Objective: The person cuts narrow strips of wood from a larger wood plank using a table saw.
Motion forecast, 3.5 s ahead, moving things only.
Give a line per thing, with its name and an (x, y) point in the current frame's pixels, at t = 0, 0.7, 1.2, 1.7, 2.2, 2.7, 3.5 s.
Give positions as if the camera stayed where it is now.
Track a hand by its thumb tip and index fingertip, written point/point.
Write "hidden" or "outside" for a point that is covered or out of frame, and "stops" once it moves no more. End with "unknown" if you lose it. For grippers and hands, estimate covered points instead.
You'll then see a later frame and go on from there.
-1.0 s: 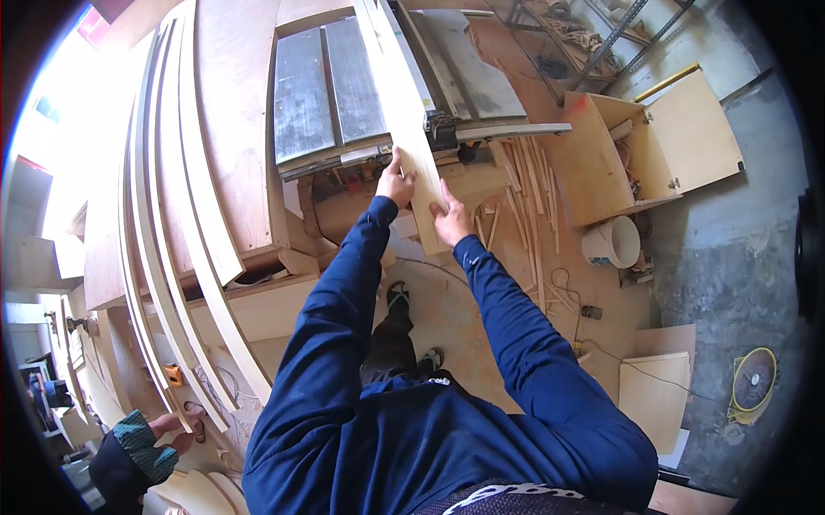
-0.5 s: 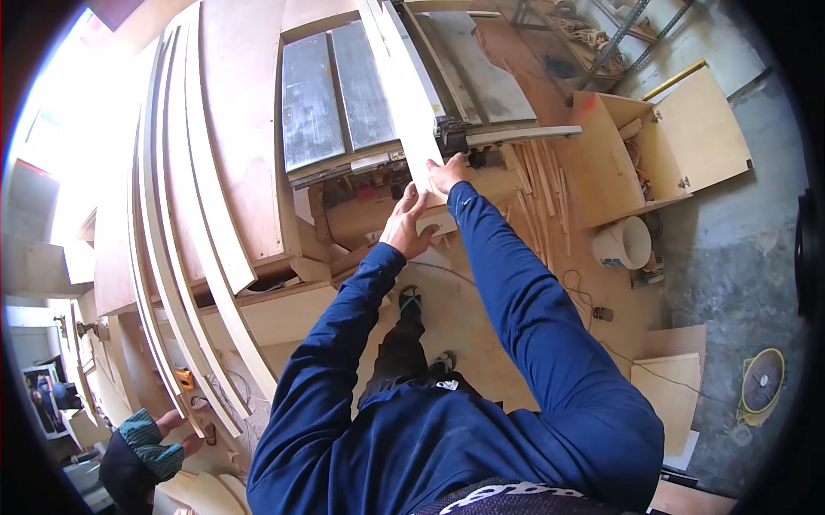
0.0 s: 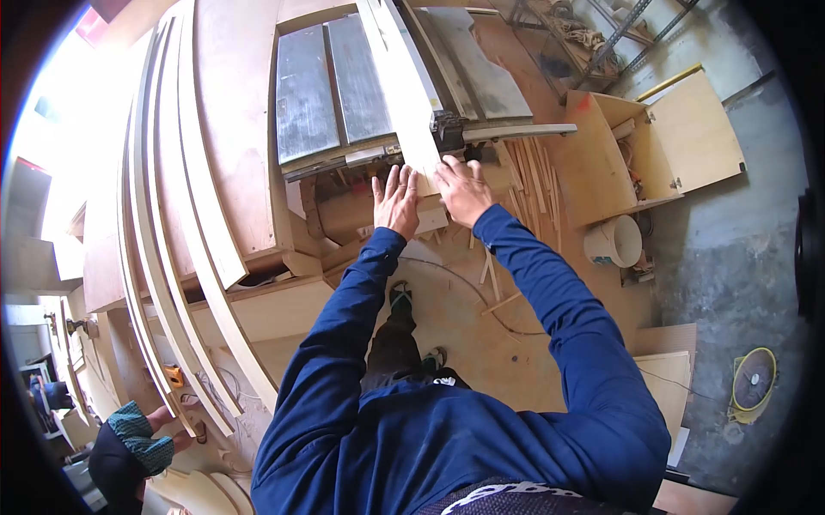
long pale wood plank: (404, 90) (395, 71) (390, 64) (390, 59) (396, 62) (394, 55) (386, 40)
left hand: (416, 195)/(413, 170) (402, 157)/(401, 135) (398, 147)/(398, 123) (392, 136)/(392, 111) (389, 120)/(391, 101) (386, 101)/(387, 87) (378, 72)/(378, 61)
right hand: (440, 195)/(438, 168) (425, 144)/(425, 137) (421, 128)/(418, 122) (418, 124)/(413, 113) (487, 362)/(499, 351) (503, 404)/(505, 408) (502, 359)/(502, 361)

